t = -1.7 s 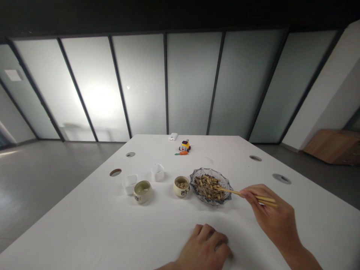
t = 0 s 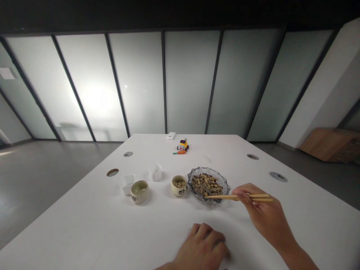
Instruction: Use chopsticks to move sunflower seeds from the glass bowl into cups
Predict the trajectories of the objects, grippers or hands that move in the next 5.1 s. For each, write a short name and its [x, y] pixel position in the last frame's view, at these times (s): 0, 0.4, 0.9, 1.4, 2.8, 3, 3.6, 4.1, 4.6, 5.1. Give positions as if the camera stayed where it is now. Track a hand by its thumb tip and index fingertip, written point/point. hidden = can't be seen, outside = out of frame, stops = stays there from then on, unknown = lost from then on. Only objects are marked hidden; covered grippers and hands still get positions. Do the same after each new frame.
pair of wooden chopsticks: [238, 197] [239, 196] [240, 197] [217, 205] [244, 191] [243, 191] [248, 191] [242, 193] [246, 192] [245, 192]
right hand: [237, 190]/[234, 196] [235, 190]/[232, 194] [239, 192]/[232, 193] [214, 203]/[208, 202] [237, 183]/[239, 189] [236, 183]/[238, 190] [243, 182]/[243, 188] [235, 184]/[236, 191] [243, 183]/[241, 189] [242, 183]/[241, 192]

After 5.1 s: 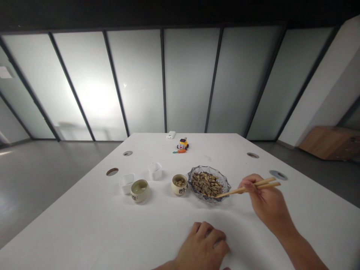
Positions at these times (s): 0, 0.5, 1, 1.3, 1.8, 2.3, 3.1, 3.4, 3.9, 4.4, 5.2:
pair of wooden chopsticks: [247, 189] [246, 189] [254, 188] [247, 188] [251, 189] [209, 198] [232, 189] [249, 188] [235, 191] [242, 183] [252, 187]
left hand: outside/[224, 251] outside/[224, 251] outside/[225, 250] outside/[224, 250] outside/[223, 251] [224, 257]/[218, 249] outside/[223, 250] outside/[225, 250] outside/[227, 250] outside/[225, 250] outside/[226, 249]
right hand: [244, 180]/[243, 189] [240, 182]/[239, 189] [249, 181]/[247, 187] [242, 182]/[241, 189] [248, 181]/[244, 188] [206, 196]/[202, 197] [228, 188]/[224, 189] [253, 180]/[245, 188] [230, 189]/[226, 190] [238, 181]/[234, 183] [251, 180]/[245, 186]

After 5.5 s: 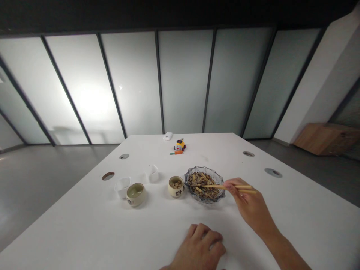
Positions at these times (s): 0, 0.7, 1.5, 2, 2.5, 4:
pair of wooden chopsticks: [229, 187] [246, 192] [236, 191] [238, 192] [237, 192] [216, 211]
left hand: outside/[221, 252] [225, 262]/[221, 250] [224, 259]/[220, 250] outside/[221, 250] [224, 260]/[220, 250] [222, 256]/[214, 250]
right hand: [228, 184]/[224, 188] [239, 182]/[235, 190] [230, 185]/[230, 192] [229, 186]/[232, 193] [229, 186]/[229, 194] [211, 207]/[207, 210]

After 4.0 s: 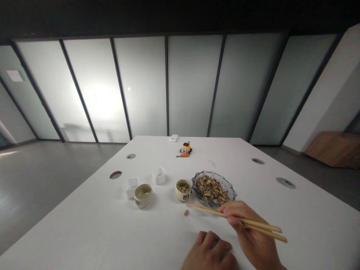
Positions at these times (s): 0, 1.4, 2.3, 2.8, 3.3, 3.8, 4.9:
pair of wooden chopsticks: [236, 219] [216, 229] [234, 210] [263, 200] [268, 201] [258, 200] [226, 211]
left hand: [234, 266]/[226, 259] [231, 269]/[235, 250] [233, 267]/[227, 259] outside/[229, 259] outside/[231, 261] outside/[231, 261] [238, 267]/[228, 258]
right hand: [231, 215]/[224, 218] [211, 229]/[205, 232] [225, 205]/[219, 204] [254, 193]/[251, 199] [255, 194]/[252, 198] [247, 194]/[246, 199] [220, 208]/[214, 206]

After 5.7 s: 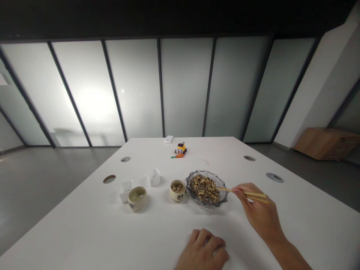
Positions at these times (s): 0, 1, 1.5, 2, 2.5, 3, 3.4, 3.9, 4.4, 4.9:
pair of wooden chopsticks: [242, 193] [240, 194] [238, 195] [240, 195] [239, 194] [241, 193] [247, 193] [215, 199] [231, 195] [246, 191]
right hand: [235, 189]/[234, 194] [232, 190]/[233, 196] [230, 192]/[229, 197] [232, 191]/[231, 196] [231, 191]/[230, 194] [234, 189]/[232, 193] [240, 188]/[234, 190] [212, 195]/[207, 196] [223, 191]/[221, 195] [243, 180]/[239, 188]

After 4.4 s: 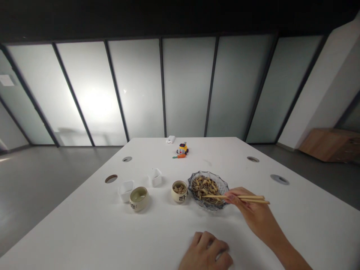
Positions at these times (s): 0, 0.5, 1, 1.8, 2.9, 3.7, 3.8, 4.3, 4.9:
pair of wooden chopsticks: [235, 198] [251, 194] [251, 193] [246, 189] [244, 195] [237, 196] [235, 196] [230, 201] [235, 199]
left hand: outside/[227, 259] [233, 267]/[225, 259] [232, 265]/[227, 258] outside/[227, 259] outside/[228, 259] outside/[227, 260] outside/[227, 260] outside/[227, 260] outside/[227, 260]
right hand: [227, 193]/[225, 198] [248, 183]/[244, 191] [246, 181]/[242, 192] [242, 184]/[236, 187] [239, 190]/[232, 189] [232, 193]/[226, 192] [233, 193]/[227, 194] [223, 199]/[219, 198] [230, 196]/[224, 196]

